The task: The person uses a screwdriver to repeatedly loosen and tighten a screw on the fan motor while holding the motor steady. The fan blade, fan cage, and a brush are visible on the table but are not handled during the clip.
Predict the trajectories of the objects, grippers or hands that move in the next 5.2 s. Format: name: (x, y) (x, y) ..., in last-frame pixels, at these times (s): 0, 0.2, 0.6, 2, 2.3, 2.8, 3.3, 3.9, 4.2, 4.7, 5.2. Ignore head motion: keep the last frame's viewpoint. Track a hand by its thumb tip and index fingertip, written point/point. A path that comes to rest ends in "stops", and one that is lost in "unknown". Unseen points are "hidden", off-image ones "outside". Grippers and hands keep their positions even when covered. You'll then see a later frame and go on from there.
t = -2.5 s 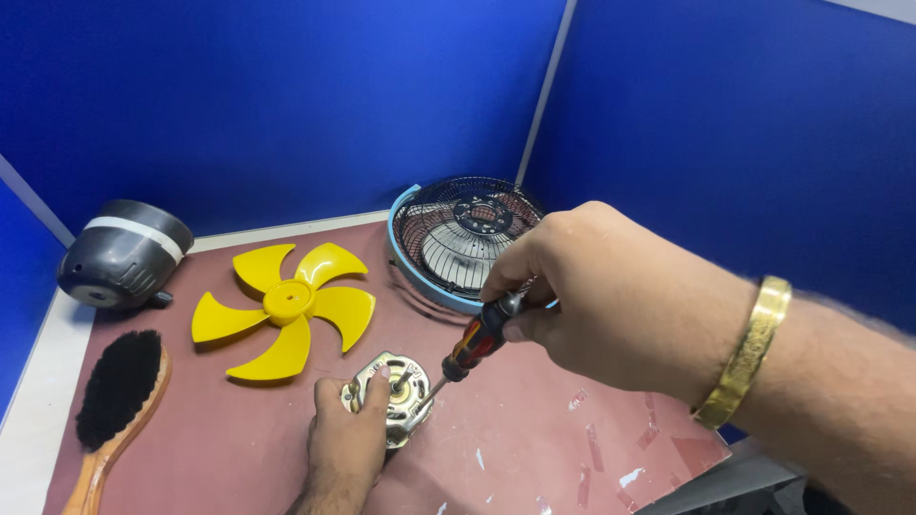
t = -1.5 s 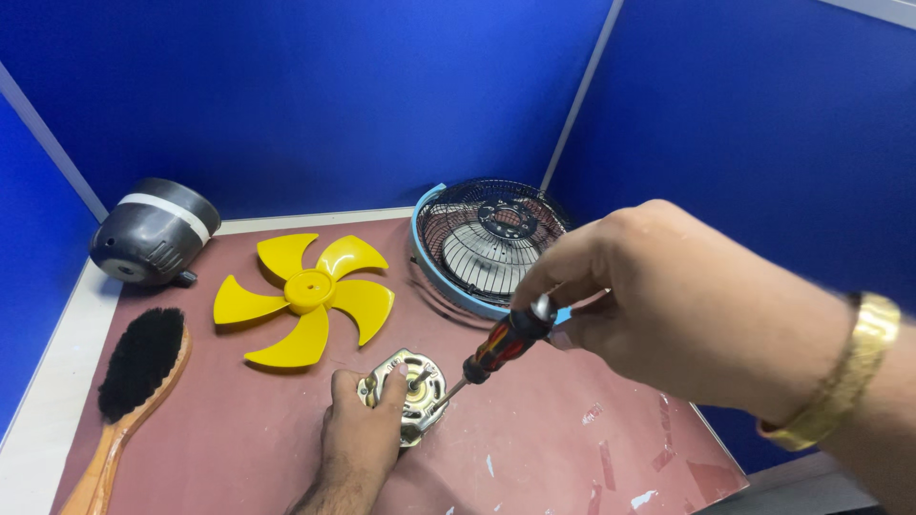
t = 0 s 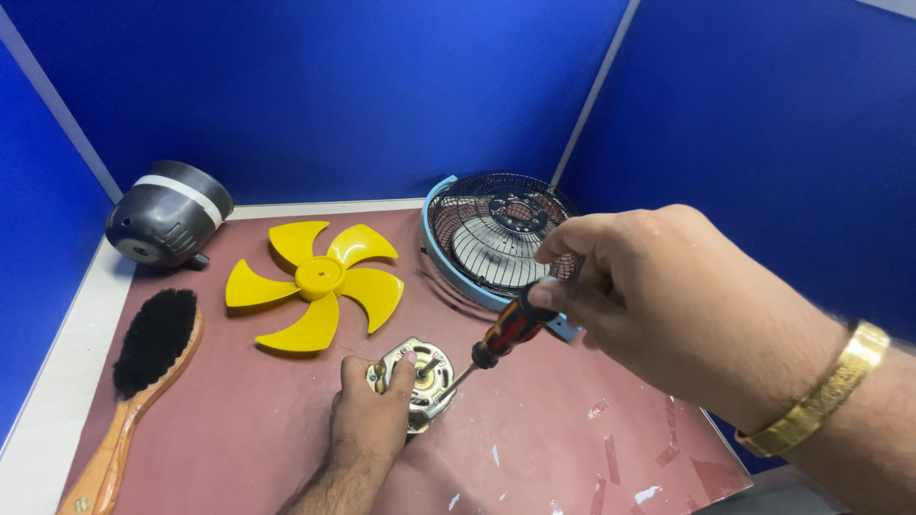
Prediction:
red and black screwdriver: (499, 339) (502, 345) (488, 339) (490, 350) (494, 349) (491, 357) (501, 350) (495, 352) (509, 350) (495, 354) (504, 357)
left hand: (412, 363)/(379, 378) (412, 362)/(380, 377) (417, 367)/(383, 379) (431, 394)/(381, 370) stops
right hand: (565, 310)/(556, 284) (536, 322)/(531, 294) (528, 284)/(573, 316) (519, 319)/(518, 281) (557, 318)/(582, 308) (548, 345)/(565, 336) (582, 308)/(575, 296) (542, 302)/(565, 308) (574, 308)/(588, 307) (571, 331)/(608, 334) (573, 326)/(593, 316)

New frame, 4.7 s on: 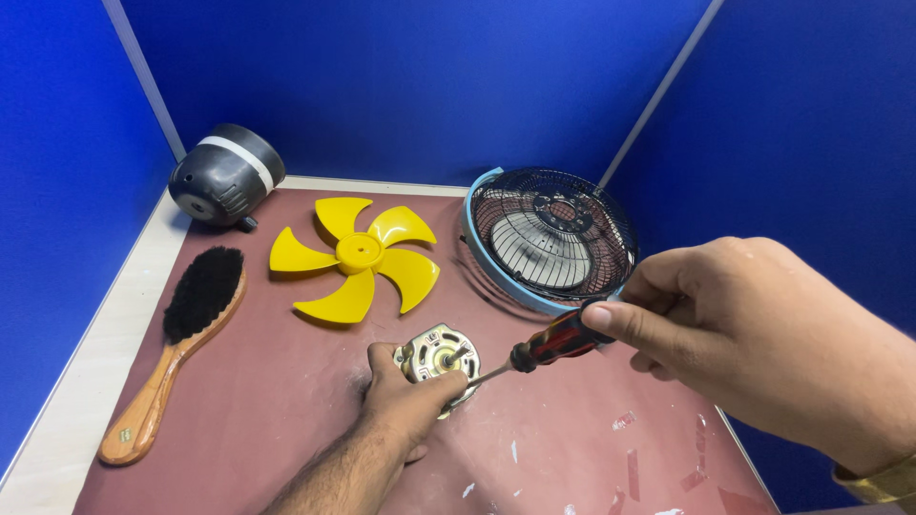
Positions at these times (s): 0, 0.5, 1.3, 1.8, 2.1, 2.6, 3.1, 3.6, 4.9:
red and black screwdriver: (544, 349) (551, 353) (554, 348) (543, 344) (545, 350) (533, 337) (528, 337) (528, 336) (534, 331)
right hand: (629, 336)/(665, 345) (630, 332)/(649, 325) (610, 315)/(630, 318) (628, 348)/(626, 311) (595, 337)/(576, 289) (552, 312)/(555, 290) (570, 309)/(587, 291) (576, 300)/(577, 273) (568, 315)/(585, 291)

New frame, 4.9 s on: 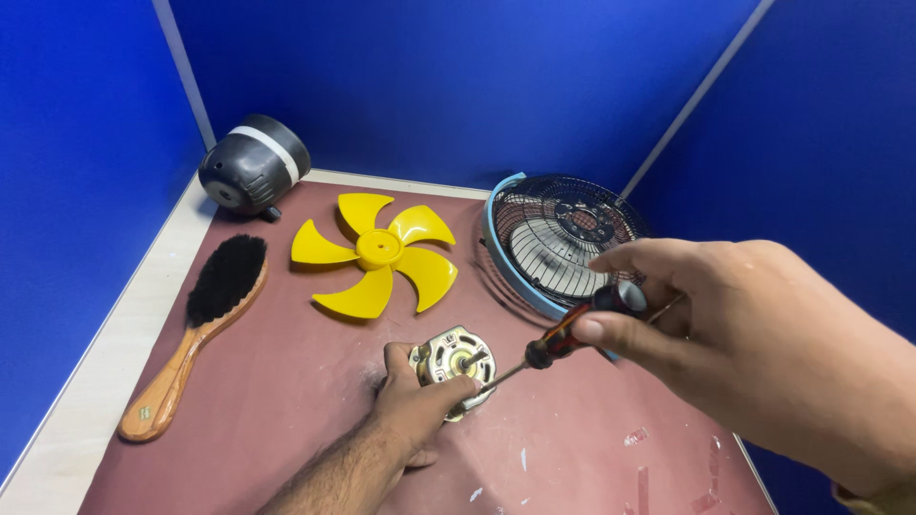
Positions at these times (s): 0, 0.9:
right hand: (592, 329)/(609, 305) (601, 333)/(616, 288)

